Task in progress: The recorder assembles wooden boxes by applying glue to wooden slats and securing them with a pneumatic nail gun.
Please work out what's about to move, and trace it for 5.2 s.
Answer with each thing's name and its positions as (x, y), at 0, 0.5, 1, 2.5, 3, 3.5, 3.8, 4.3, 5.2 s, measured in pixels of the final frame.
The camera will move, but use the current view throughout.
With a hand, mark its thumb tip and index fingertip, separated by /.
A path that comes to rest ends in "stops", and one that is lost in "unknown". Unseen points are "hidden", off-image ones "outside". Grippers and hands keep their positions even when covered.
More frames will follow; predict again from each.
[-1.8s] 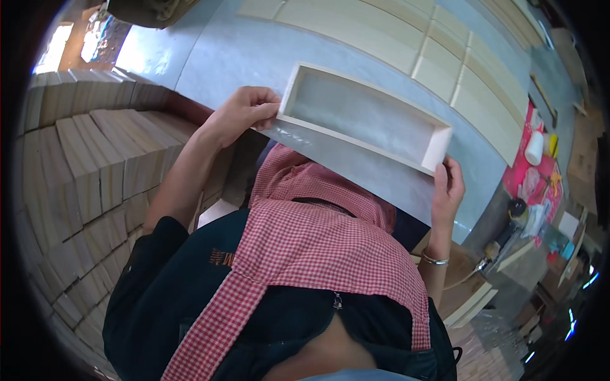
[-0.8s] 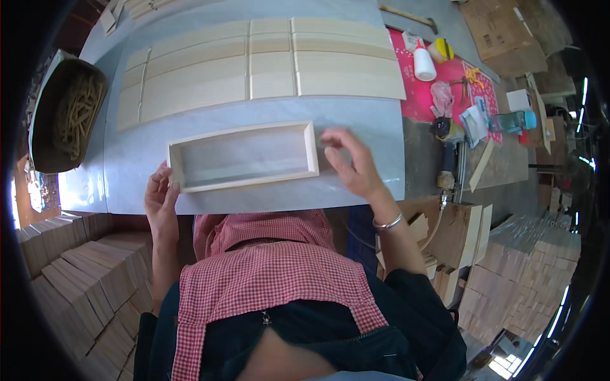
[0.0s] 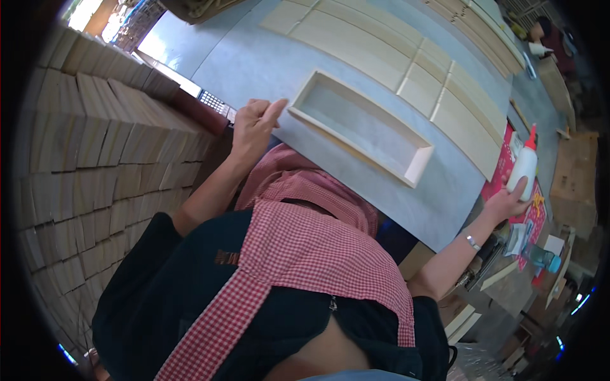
rectangular wooden box frame: (360, 128) (356, 113) (353, 107) (358, 125) (363, 127) (361, 124) (366, 125) stops
white glue bottle with red nozzle: (523, 169) (352, 136) (348, 124) (441, 179) (451, 204) (426, 228) (342, 158) (362, 170) (434, 238)
left hand: (281, 107)/(274, 122) (306, 119)/(303, 97) (306, 120)/(304, 100) (298, 118)/(296, 99) (298, 117)/(294, 98) (299, 115)/(296, 97) (302, 118)/(300, 101) (302, 118)/(300, 100) (297, 114)/(295, 97)
right hand: (523, 176)/(526, 180) (349, 147)/(383, 124) (341, 136)/(370, 108) (431, 183)/(463, 178) (443, 207)/(471, 206) (410, 232)/(444, 227) (338, 170)/(373, 152) (355, 180)/(389, 165) (425, 242)/(451, 244)

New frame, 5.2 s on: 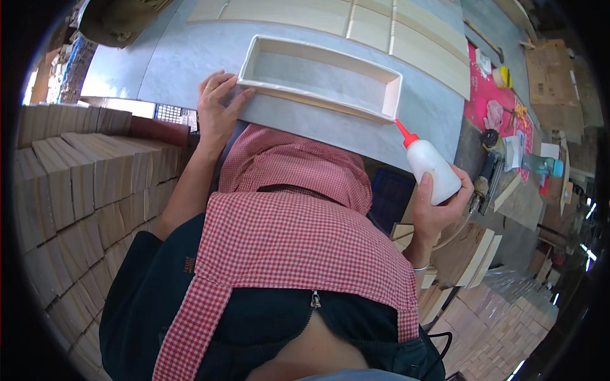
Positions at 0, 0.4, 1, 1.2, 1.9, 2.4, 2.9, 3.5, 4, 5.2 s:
rectangular wooden box frame: (320, 80) (319, 84) (317, 82) (317, 82) (317, 82) (317, 82) (317, 82) (309, 99) (307, 97) (307, 105)
white glue bottle with red nozzle: (431, 169) (490, 109) hidden hidden hidden hidden hidden (484, 92) stops
thin rectangular wooden panel: hidden hidden (426, 238) (426, 238) (437, 250) (435, 249) (493, 246) (307, 78) (306, 75) (326, 78)
left hand: (247, 96)/(239, 80) (229, 106)/(224, 89) (209, 93)/(204, 90) (209, 91)/(203, 86) (221, 95)/(217, 84) (223, 97)/(221, 84) (222, 99)/(219, 83) (244, 97)/(238, 85) (242, 92)/(237, 87) (226, 95)/(224, 88)
right hand: (423, 176)/(451, 169) (481, 111)/(494, 119) (485, 229)/(484, 233) (417, 247)/(417, 256) (410, 243)/(411, 260) (415, 245)/(413, 261) (458, 240)/(464, 250) (373, 119)/(375, 65) (369, 110)/(364, 60) (391, 130)/(391, 128)

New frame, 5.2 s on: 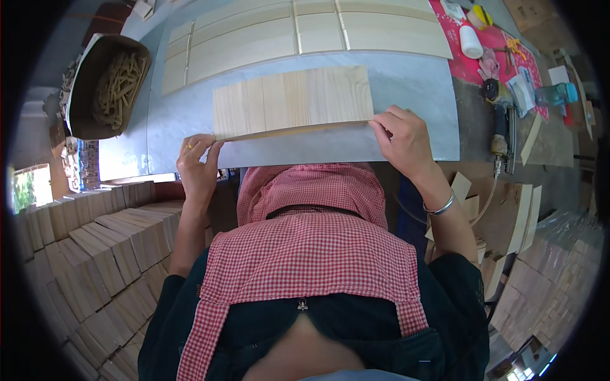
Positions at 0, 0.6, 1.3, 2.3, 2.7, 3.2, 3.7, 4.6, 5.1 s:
thin rectangular wooden panel: (293, 100) (289, 103) (290, 106) (292, 109) (293, 107) (298, 106) (302, 106) stops
yellow pneumatic nail gun: (498, 114) (498, 114) (498, 114) (498, 114) (501, 107) (480, 132) (430, 135) (430, 105) (421, 69)
left hand: (219, 145)/(215, 140) (341, 130)/(326, 101) (343, 128)/(332, 104) (350, 125)/(336, 104) (359, 118)/(345, 94) (363, 113)/(351, 89) (365, 116)/(356, 85) stops
right hand: (381, 123)/(379, 121) (363, 78)/(365, 78) (366, 102)/(368, 103) (408, 119)/(408, 110) (498, 123)/(511, 120) (470, 153)/(475, 149) (422, 159)/(430, 158) (418, 133)/(427, 136) (417, 104)/(427, 109)

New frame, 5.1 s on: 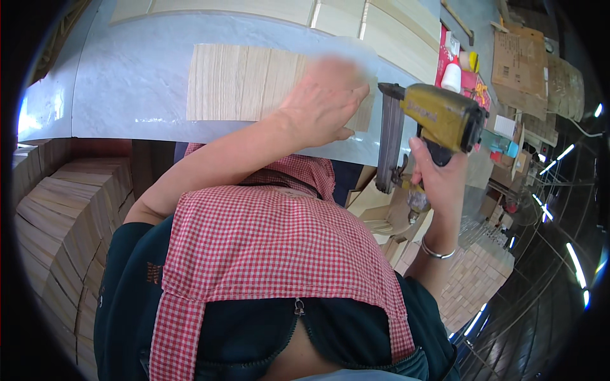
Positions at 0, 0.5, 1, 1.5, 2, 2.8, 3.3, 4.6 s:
rectangular wooden box frame: hidden hidden hidden (315, 119) (316, 119) (240, 100) (240, 100) (227, 96)
thin rectangular wooden panel: (280, 86) (284, 88) (288, 91) (320, 89) (319, 90) (300, 92) (293, 91) (272, 88)
yellow pneumatic nail gun: (434, 122) (434, 118) (434, 114) (404, 159) (402, 153) (363, 165) (330, 161) (335, 60)

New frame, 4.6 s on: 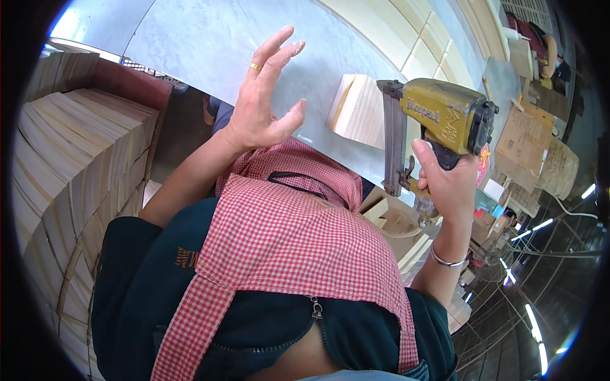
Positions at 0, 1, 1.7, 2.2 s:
rectangular wooden box frame: (343, 103) (345, 92) (346, 88) (380, 67)
thin rectangular wooden panel: (374, 112) (396, 126) (397, 128) (355, 37)
yellow pneumatic nail gun: (438, 120) (460, 149) (459, 139) (458, 183)
left hand: (298, 102)/(305, 47) (373, 141)/(391, 116) (373, 139)/(394, 113) (335, 62)/(329, 53)
right hand: (416, 145)/(427, 137) (444, 165)/(446, 167) (450, 157)/(453, 154) (443, 193)/(458, 188)

